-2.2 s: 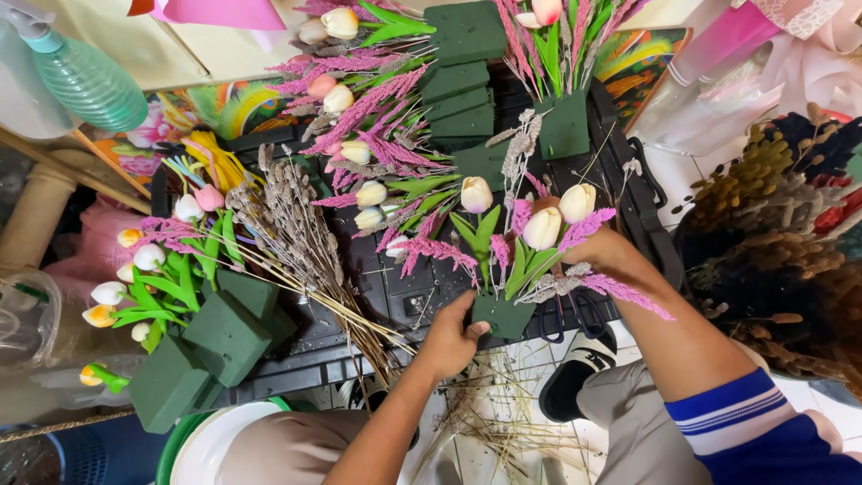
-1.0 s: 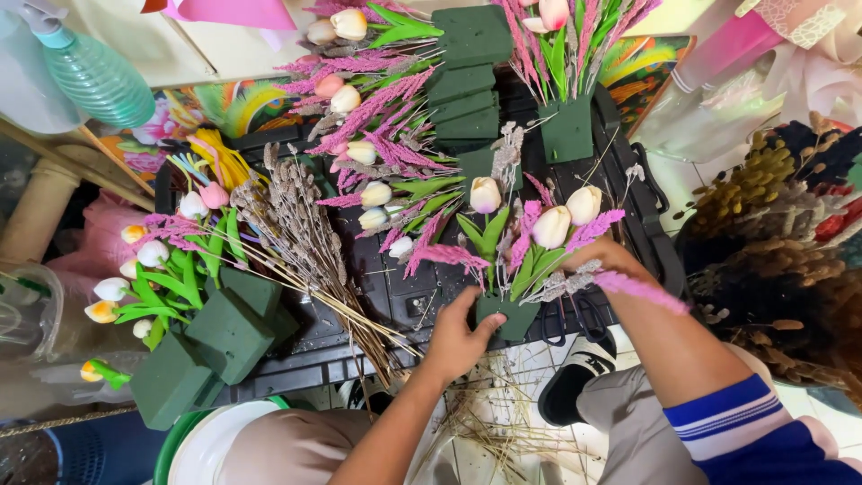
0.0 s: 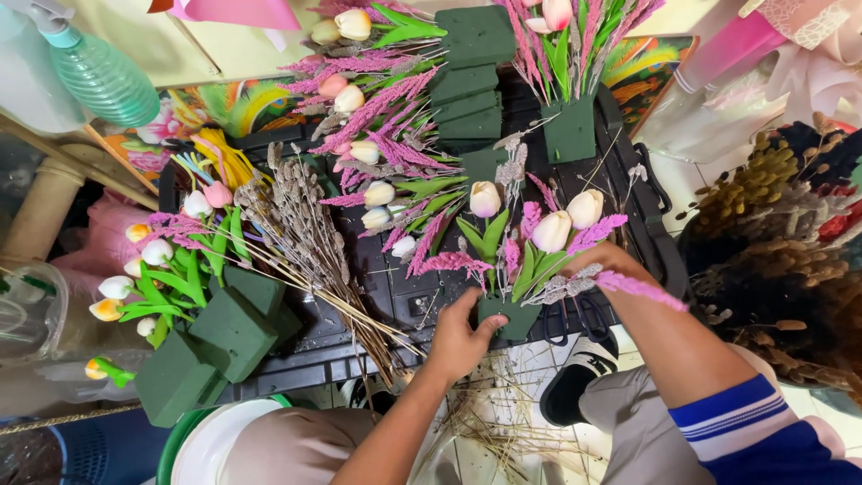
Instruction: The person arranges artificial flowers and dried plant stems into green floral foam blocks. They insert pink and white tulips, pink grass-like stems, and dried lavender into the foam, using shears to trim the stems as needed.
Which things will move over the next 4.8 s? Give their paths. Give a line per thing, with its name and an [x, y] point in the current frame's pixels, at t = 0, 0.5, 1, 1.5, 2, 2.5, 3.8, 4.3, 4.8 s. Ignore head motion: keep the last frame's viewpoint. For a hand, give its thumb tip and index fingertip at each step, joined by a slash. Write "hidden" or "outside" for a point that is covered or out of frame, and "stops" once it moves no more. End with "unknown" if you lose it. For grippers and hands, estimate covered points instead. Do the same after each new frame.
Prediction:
white tulip arrangement in green foam block: [512, 272] [491, 247] [475, 232] [472, 254] [485, 275] [476, 243] [481, 241] [483, 240] [488, 253]
left hand: [507, 318]/[499, 309] [492, 301]/[485, 290] [468, 293]/[461, 279] [474, 282]/[464, 271] [480, 286]/[461, 262] [476, 288]/[463, 267] [477, 297]/[471, 286] [478, 300]/[472, 288] [488, 308]/[484, 298]
right hand: [625, 292]/[563, 281] [539, 238]/[537, 233] [515, 279]/[501, 270] [504, 277]/[493, 262] [520, 273]/[517, 250] [513, 269]/[505, 247] [507, 258]/[506, 259] [517, 260]/[520, 244] [568, 231]/[566, 230]

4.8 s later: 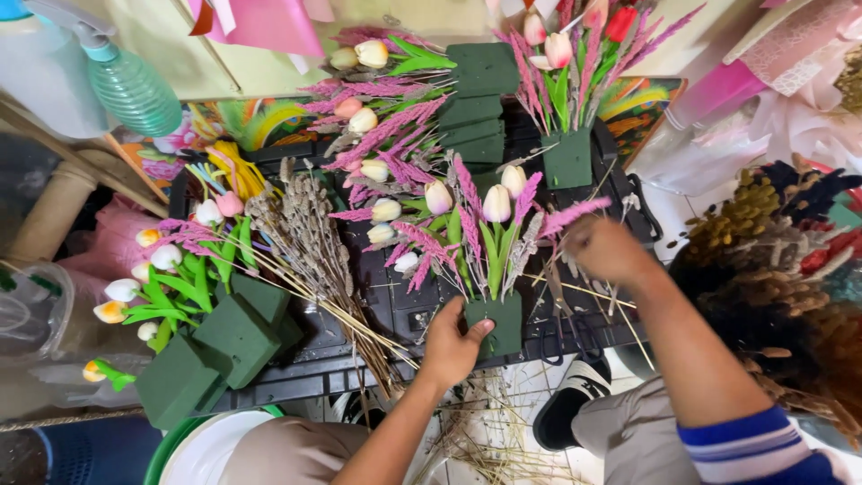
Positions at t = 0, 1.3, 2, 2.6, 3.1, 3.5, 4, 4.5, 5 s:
white tulip arrangement in green foam block: [490, 269] [491, 262] [484, 261] [475, 263] [472, 261] [471, 257] [488, 258] [489, 264] [486, 258]
pink tulip arrangement in green foam block: [566, 108] [614, 140] [602, 143] [570, 123] stops
left hand: [489, 323]/[485, 314] [493, 317]/[460, 291] [484, 314]/[453, 290] [476, 314]/[446, 287] [474, 312]/[453, 284] [475, 311]/[444, 286] [486, 322]/[479, 310] [488, 318]/[481, 305] [491, 311]/[473, 292]
right hand: [567, 252]/[565, 251] [588, 184]/[597, 168] [581, 182]/[595, 160] [575, 172]/[573, 160] [573, 169]/[580, 153] [590, 178]/[604, 153] [536, 291]/[523, 271] [525, 292]/[521, 280] [515, 289]/[516, 280]

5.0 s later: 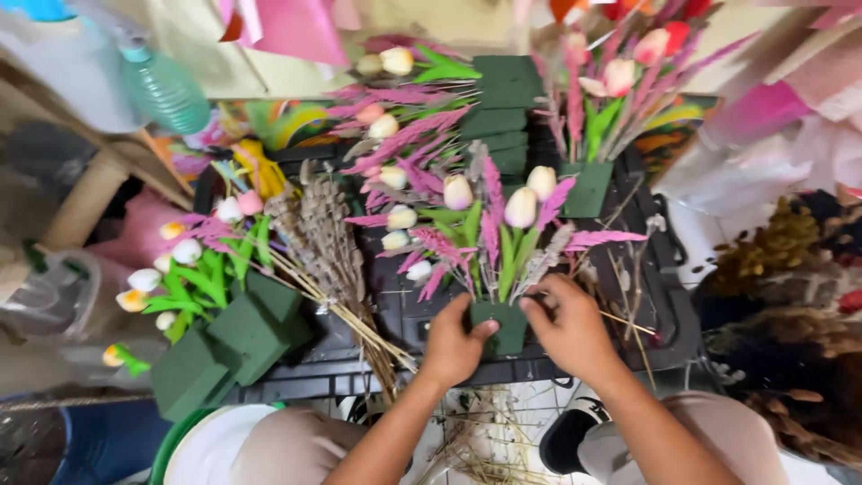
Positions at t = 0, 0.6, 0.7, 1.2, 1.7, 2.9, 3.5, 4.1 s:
white tulip arrangement in green foam block: [496, 269] [479, 261] [443, 235] [376, 229] [427, 242] [456, 261] stops
loose pink grass stems: [276, 265] [276, 265] [276, 265] [276, 265] [276, 265] [286, 290] [248, 245] [275, 292]
left hand: [500, 325]/[482, 304] [483, 317]/[476, 298] [452, 297]/[442, 283] [385, 295]/[377, 280] [437, 302]/[428, 284] [342, 317]/[345, 339] [312, 307]/[310, 311] [356, 323]/[345, 315]
right hand: [525, 303]/[526, 294] [505, 319]/[510, 281] [505, 329]/[505, 292] [634, 297]/[650, 307] [602, 304]/[615, 302] [528, 338]/[524, 318] [522, 347]/[517, 325] [510, 383]/[514, 383]

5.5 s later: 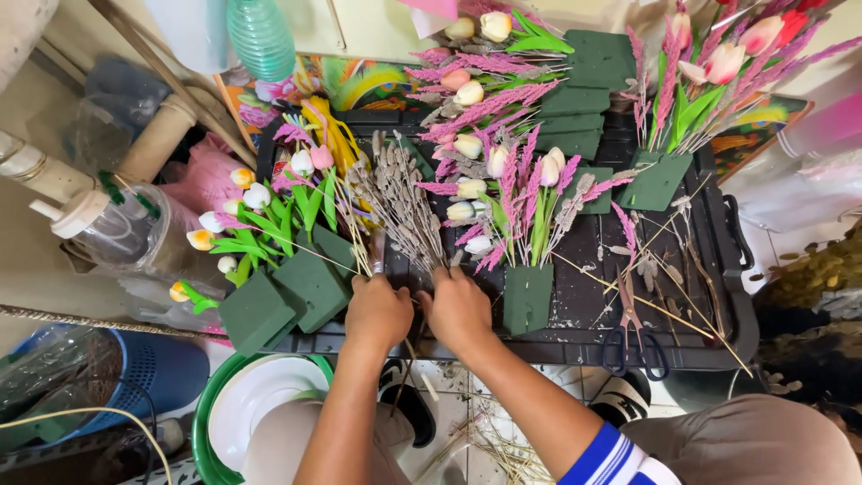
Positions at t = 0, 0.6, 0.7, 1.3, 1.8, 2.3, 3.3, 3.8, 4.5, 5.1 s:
loose pink grass stems: [347, 216] [347, 216] [347, 218] [348, 226] [343, 229] stops
left hand: [402, 289]/[384, 288] [408, 287]/[384, 269] [411, 290]/[388, 269] [394, 287]/[389, 275] [414, 304]/[394, 284] [428, 283]/[410, 273] [434, 299]/[425, 302] [422, 287]/[388, 262] [432, 290]/[424, 279] [423, 271]/[409, 251]
right hand: [422, 295]/[437, 286] [436, 292]/[443, 285] [438, 288]/[444, 283] [447, 302]/[454, 298] [443, 334]/[457, 344] [567, 332]/[556, 328] [448, 307]/[458, 286] [452, 308]/[460, 291] [456, 302]/[463, 300] [452, 301]/[453, 287]

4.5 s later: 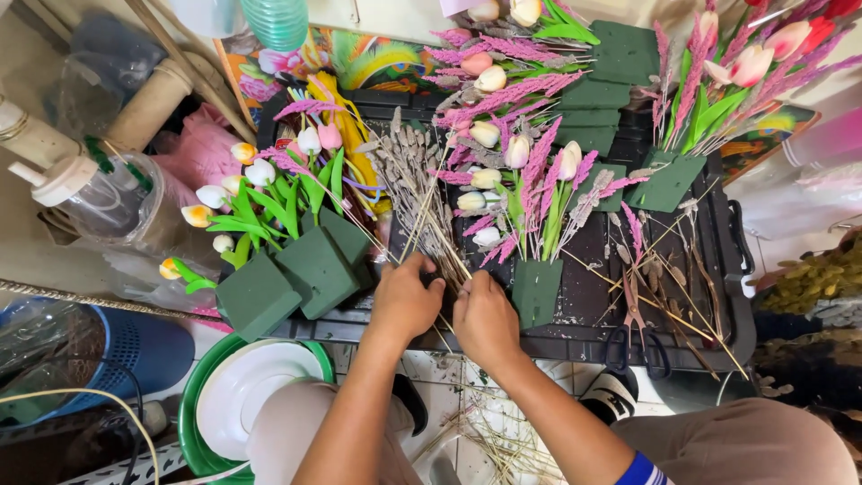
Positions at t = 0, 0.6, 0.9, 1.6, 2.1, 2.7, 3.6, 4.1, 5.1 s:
small bunch of dried lavender: hidden hidden hidden hidden [443, 251] [498, 272] [575, 186] [618, 196] [815, 194]
bare straw stalks: hidden hidden hidden hidden hidden hidden [409, 251] [382, 203] [448, 153]
left hand: [441, 282]/[433, 271] [434, 262]/[419, 241] [411, 244]/[398, 210] [442, 274]/[422, 259] [440, 266]/[417, 261] [437, 263]/[418, 261] [455, 293]/[435, 275] [431, 216]/[423, 230] [458, 158]/[463, 151]
right hand: [462, 296]/[470, 294] [460, 294]/[460, 280] [471, 292]/[466, 273] [463, 299]/[469, 290] [479, 314]/[470, 304] [549, 353]/[534, 346] [601, 316]/[608, 290] [639, 317]/[645, 288] [779, 297]/[793, 273]

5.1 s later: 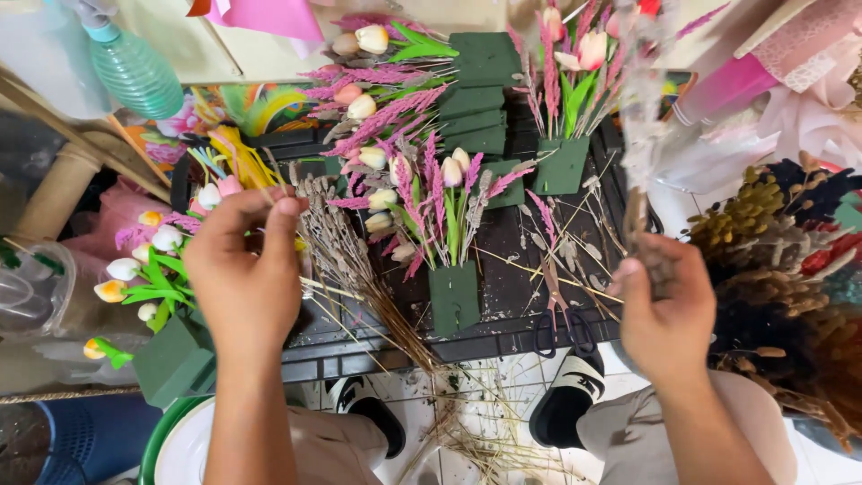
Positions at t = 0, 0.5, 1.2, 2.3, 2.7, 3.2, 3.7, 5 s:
small bunch of dried lavender: [640, 162] [753, 162] [544, 193] [525, 263] [510, 264] [511, 260] [478, 247] [261, 215]
single dried lavender sprig: hidden hidden hidden [554, 229] [573, 236] [554, 230] [585, 236] [585, 417]
bare straw stalks: [276, 195] [523, 330] [613, 266] stops
left hand: [284, 199]/[288, 191] [540, 302]/[545, 298] [558, 258]/[570, 249] [532, 330]/[516, 327] [523, 325]/[511, 328] [521, 321]/[508, 323] [498, 304]/[490, 308] [305, 239]/[303, 251]
right hand: [633, 261]/[641, 237] [720, 251]/[730, 235] [568, 308]/[556, 284] [537, 284]/[537, 286] [547, 279]/[544, 289] [524, 299]/[527, 295] [532, 290]/[530, 294] [479, 373]/[482, 376]

